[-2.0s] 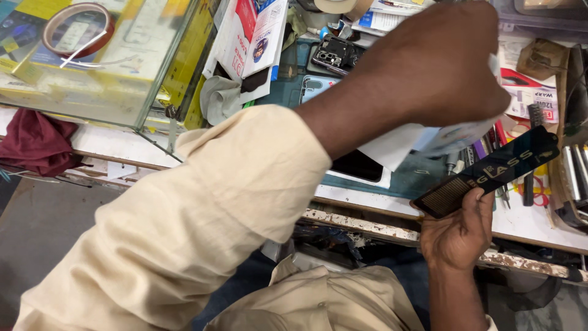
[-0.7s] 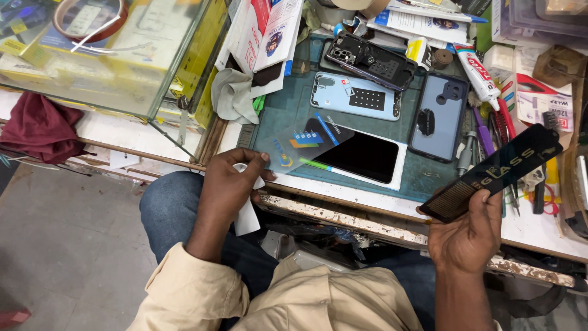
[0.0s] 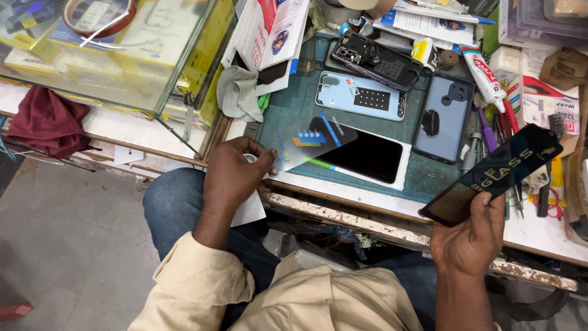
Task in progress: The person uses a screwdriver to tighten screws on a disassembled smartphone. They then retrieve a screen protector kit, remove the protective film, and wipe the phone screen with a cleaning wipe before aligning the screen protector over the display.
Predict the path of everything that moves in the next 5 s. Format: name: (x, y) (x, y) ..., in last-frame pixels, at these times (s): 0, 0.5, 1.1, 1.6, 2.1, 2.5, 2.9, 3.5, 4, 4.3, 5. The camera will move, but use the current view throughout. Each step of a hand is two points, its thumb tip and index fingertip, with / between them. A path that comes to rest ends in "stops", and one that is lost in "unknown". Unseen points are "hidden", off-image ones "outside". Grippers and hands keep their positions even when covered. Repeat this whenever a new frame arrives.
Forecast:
black OG Glass screen protector: (492, 175) (361, 149) (398, 137) (439, 157) (494, 163) (474, 172) (382, 174) (442, 168) (484, 169) (505, 165) (358, 142)
clear printed protective film: (311, 141) (305, 146) (311, 144) (322, 130) (400, 131) (368, 162) (346, 168) (366, 164) (413, 141) (405, 106) (303, 150)
white cleaning wipe: (249, 204) (247, 206) (249, 207) (276, 171) (307, 189) (297, 202) (298, 207) (298, 207) (365, 166) (316, 159) (245, 210)
left hand: (274, 153)/(267, 162) (279, 153)/(271, 167) (285, 150)/(278, 166) (319, 108)/(308, 126) (380, 127)/(373, 136) (345, 158)/(332, 168) (337, 166)/(320, 162) (341, 164)/(326, 164) (428, 114)/(407, 117) (395, 88)/(373, 105) (278, 156)/(269, 172)
right hand: (486, 193)/(481, 178) (373, 164)/(386, 152) (405, 149)/(423, 142) (443, 170)/(454, 162) (493, 181)/(511, 177) (478, 189)/(492, 189) (392, 188)/(410, 179) (448, 180)/(469, 171) (487, 183)/(508, 183) (500, 183)/(524, 186) (369, 163)/(387, 146)

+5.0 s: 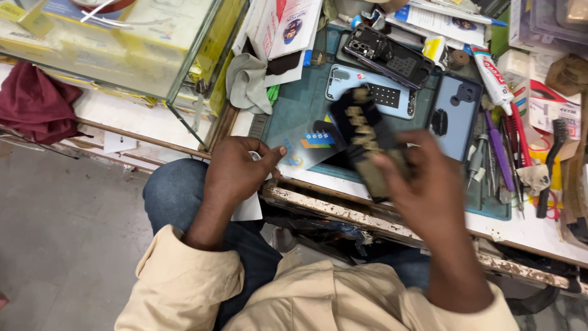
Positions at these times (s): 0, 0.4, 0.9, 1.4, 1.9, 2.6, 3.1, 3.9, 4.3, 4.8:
black OG Glass screen protector: (369, 141) (342, 138) (381, 128) (451, 147) (515, 146) (382, 175) (434, 182) (429, 192) (469, 190) (503, 186)
clear printed protective film: (311, 145) (304, 148) (320, 140) (354, 121) (413, 165) (339, 176) (363, 178) (362, 176) (371, 173) (442, 119)
white cleaning wipe: (248, 206) (247, 207) (249, 199) (295, 158) (284, 192) (276, 203) (277, 203) (278, 202) (291, 191) (346, 165)
left hand: (285, 151)/(274, 166) (286, 155)/(272, 169) (295, 142)/(283, 160) (362, 93)/(341, 108) (366, 144)/(346, 160) (328, 166)/(312, 177) (326, 165)/(310, 174) (327, 163)/(311, 176) (349, 149)/(339, 162) (450, 99)/(424, 118)
right hand: (379, 162)/(398, 146) (343, 145)/(365, 129) (383, 141)/(408, 130) (453, 161)/(479, 154) (503, 166)/(539, 163) (390, 190)/(413, 180) (431, 191)/(463, 182) (429, 202)/(462, 192) (470, 200)/(498, 197) (501, 199)/(533, 197)

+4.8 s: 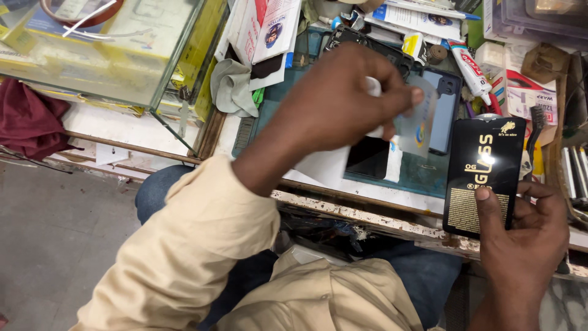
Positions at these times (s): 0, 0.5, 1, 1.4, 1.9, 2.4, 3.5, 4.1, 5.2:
black OG Glass screen protector: (484, 177) (459, 173) (389, 155) (329, 148) (410, 161) (419, 162) (455, 160) (402, 120) (335, 147)
clear printed protective film: (413, 115) (323, 128) (324, 128) (297, 134) (325, 128) (327, 129) (389, 113) (313, 241) (338, 228)
white cleaning wipe: (325, 165) (248, 171) (255, 171) (250, 175) (252, 175) (260, 173) (294, 156) (281, 237) (293, 234)
left hand: (419, 95)/(398, 115) (288, 120)/(280, 129) (297, 136)/(272, 127) (287, 135)/(273, 128) (291, 135)/(278, 130) (296, 132)/(287, 135) (358, 123)/(352, 119) (305, 248)/(306, 240) (326, 220)/(316, 223)
right hand: (483, 190)/(513, 186) (462, 190)/(490, 185) (395, 170)/(420, 153) (330, 156)/(354, 139) (414, 168)/(417, 160) (428, 170)/(420, 162) (462, 173)/(463, 169) (413, 130)/(424, 108) (345, 150)/(349, 131)

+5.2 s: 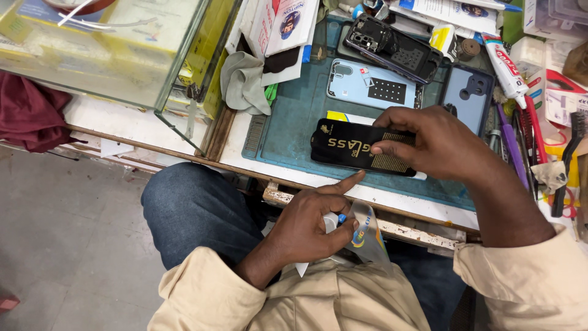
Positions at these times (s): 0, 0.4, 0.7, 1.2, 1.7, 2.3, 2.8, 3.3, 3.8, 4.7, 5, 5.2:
black OG Glass screen protector: (363, 147) (438, 201) (458, 224) (493, 262) (372, 143) (430, 90) (492, 244) (445, 227) (443, 224) (380, 226) (406, 213) (492, 155)
clear printed protective film: (366, 234) (350, 245) (345, 247) (351, 247) (366, 239) (364, 235) (369, 247) (114, 73) (65, 1) stops
white cleaning wipe: (317, 239) (307, 237) (306, 242) (312, 240) (316, 230) (314, 228) (314, 241) (208, 189) (20, 98) (359, 220) (373, 263) (381, 301)
left hand: (352, 226)/(341, 228) (338, 240)/(331, 235) (328, 249)/(322, 245) (335, 245)/(328, 240) (335, 232)/(329, 227) (332, 233)/(330, 228) (340, 251)/(342, 241) (98, 165)/(68, 140) (29, 54)/outside (348, 199)/(355, 200) (372, 239)/(371, 238) (382, 283)/(384, 276)
right hand: (374, 152)/(378, 130) (458, 219)/(464, 204) (425, 307)/(433, 297) (490, 269)/(490, 262) (383, 147)/(391, 129) (448, 114)/(462, 103) (492, 257)/(491, 239) (450, 242)/(448, 228) (446, 236)/(448, 222) (375, 241)/(378, 228) (402, 231)/(406, 221) (474, 174)/(495, 163)

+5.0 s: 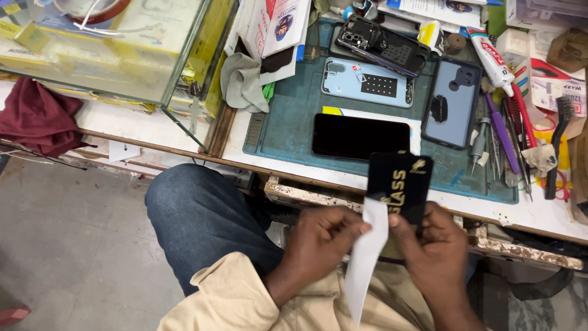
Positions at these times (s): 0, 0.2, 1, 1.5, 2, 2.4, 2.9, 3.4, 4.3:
black OG Glass screen protector: (397, 204) (476, 144) (367, 104) (360, 109) (354, 138) (354, 141) (326, 209) (303, 212) (352, 133)
white cleaning wipe: (367, 253) (376, 289) (352, 257) (354, 257) (353, 257) (353, 255) (304, 251) (301, 266) (319, 258)
left hand: (365, 230)/(365, 229) (376, 272)/(378, 266) (351, 234)/(349, 166) (352, 233)/(348, 163) (353, 232)/(350, 161) (354, 231)/(351, 160) (283, 222)/(284, 197) (293, 240)/(294, 241) (324, 237)/(336, 201)
right hand: (394, 221)/(397, 212) (460, 163)/(480, 152) (373, 108)/(377, 98) (363, 115)/(363, 103) (354, 145)/(362, 132) (354, 152)/(365, 138) (334, 226)/(344, 211) (309, 234)/(319, 224) (358, 139)/(365, 127)

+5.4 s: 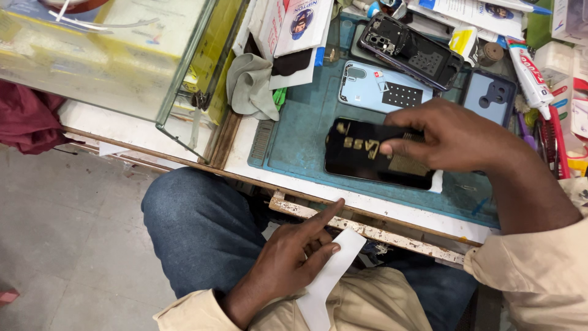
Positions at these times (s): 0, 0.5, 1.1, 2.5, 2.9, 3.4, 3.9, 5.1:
black OG Glass screen protector: (379, 150) (385, 139) (320, 243) (385, 160) (350, 212) (403, 186) (426, 112) (394, 96)
white cleaning wipe: (329, 276) (329, 277) (296, 262) (364, 282) (320, 251) (356, 324) (354, 291) (361, 275)
left hand: (335, 251)/(340, 198) (336, 250)/(339, 198) (281, 228)/(285, 224) (376, 253)/(371, 187) (301, 216)/(304, 197) (354, 301)/(355, 296) (349, 275)/(360, 204) (356, 260)/(367, 186)
right hand: (383, 152)/(391, 139) (388, 142)/(395, 133) (321, 256)/(335, 251) (393, 167)/(396, 152) (361, 233)/(373, 223) (395, 206)/(412, 202) (438, 121)/(441, 106) (400, 105)/(405, 88)

